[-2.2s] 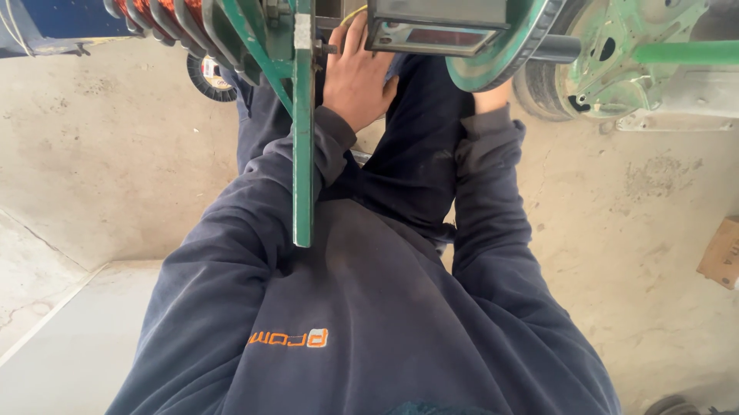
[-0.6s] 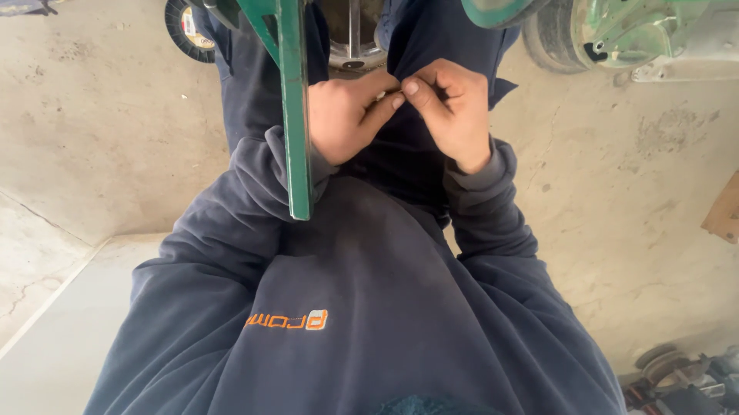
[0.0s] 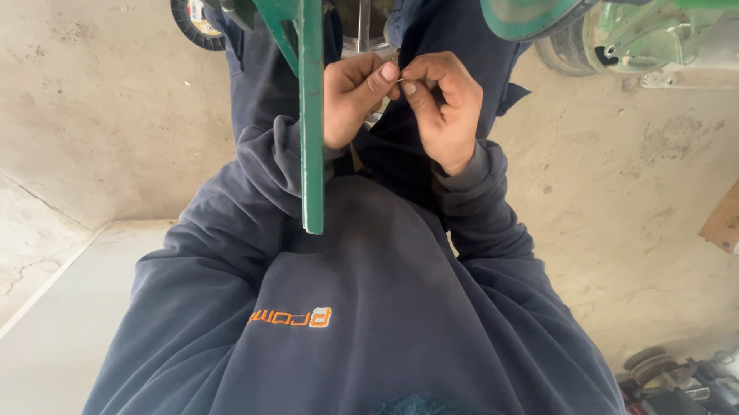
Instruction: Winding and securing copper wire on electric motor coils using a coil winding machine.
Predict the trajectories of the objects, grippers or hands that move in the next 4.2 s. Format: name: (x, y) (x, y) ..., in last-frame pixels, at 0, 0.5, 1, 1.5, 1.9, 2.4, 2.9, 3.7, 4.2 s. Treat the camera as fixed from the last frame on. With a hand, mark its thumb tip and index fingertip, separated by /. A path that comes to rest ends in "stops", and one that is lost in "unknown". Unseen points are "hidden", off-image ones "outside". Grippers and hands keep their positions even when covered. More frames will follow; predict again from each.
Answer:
left hand: (390, 66)/(393, 89) (400, 73)/(394, 86) (379, 57)/(386, 85) (389, 68)/(391, 93) (384, 64)/(390, 88) (396, 77)/(394, 88) (394, 82)/(396, 73) (388, 83)/(389, 74) (392, 92)/(391, 83)
right hand: (406, 77)/(411, 74) (420, 74)/(402, 95) (419, 71)/(409, 55) (405, 69)/(401, 73) (404, 78)/(401, 64) (406, 82)/(404, 80) (403, 88)/(401, 84) (407, 83)/(401, 80) (421, 73)/(412, 71)

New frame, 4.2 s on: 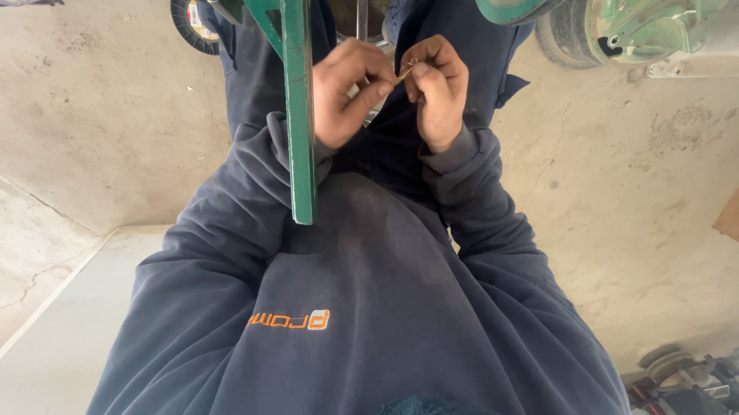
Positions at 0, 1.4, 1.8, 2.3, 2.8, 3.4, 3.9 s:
yellow tying string: (400, 77) (406, 92) hidden hidden hidden (337, 119) (287, 140)
yellow string strand: hidden (449, 132) (460, 97) (472, 113) (483, 71) (476, 51) (476, 51)
left hand: (390, 87)/(389, 78) (445, 143)/(448, 114) (390, 121)/(388, 126) (430, 133)/(440, 87) (392, 121)/(380, 125) (302, 92)/(354, 116) (207, 111)/(225, 114)
right hand: (421, 68)/(412, 66) (465, 125)/(473, 124) (535, 79)/(536, 83) (487, 128)/(497, 127) (566, 70)/(564, 66) (378, 146)/(375, 94) (334, 163)/(337, 152)

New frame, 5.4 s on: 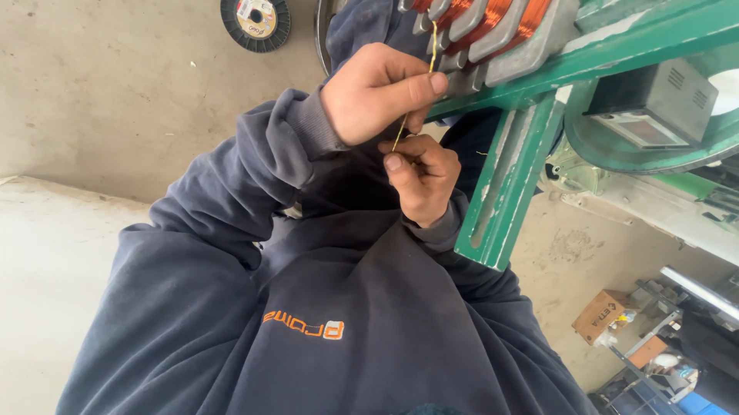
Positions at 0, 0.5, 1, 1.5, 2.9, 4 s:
yellow tying string: (425, 86) (412, 79) (427, 44) (433, 30) (444, 41) (435, 18)
left hand: (443, 83)/(416, 124) (433, 48)/(428, 91) unknown
right hand: (391, 157)/(388, 151) (394, 142)/(388, 133) (415, 96)/(402, 87) (428, 89)/(410, 87) (374, 256)/(370, 234) (452, 40)/(476, 36)

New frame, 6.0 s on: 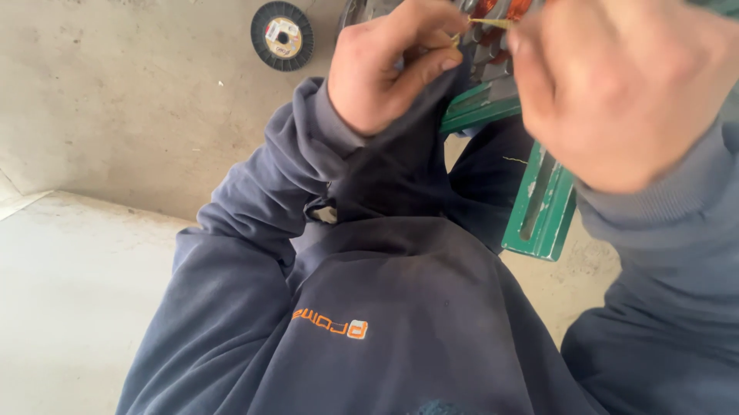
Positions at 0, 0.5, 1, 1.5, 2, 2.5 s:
yellow tying string: (485, 23) (455, 52) (441, 52) (428, 37) (433, 41) (441, 41)
left hand: (454, 56)/(456, 19) (430, 96)/(453, 76) (414, 83)/(430, 68) (413, 49)/(409, 38) (415, 43)/(410, 54) (416, 63)/(420, 75)
right hand: (618, 84)/(647, 84) (473, 99)/(477, 106) (464, 70)/(468, 62) (460, 56)/(463, 44) (446, 53)/(440, 43) (489, 38)/(483, 33)

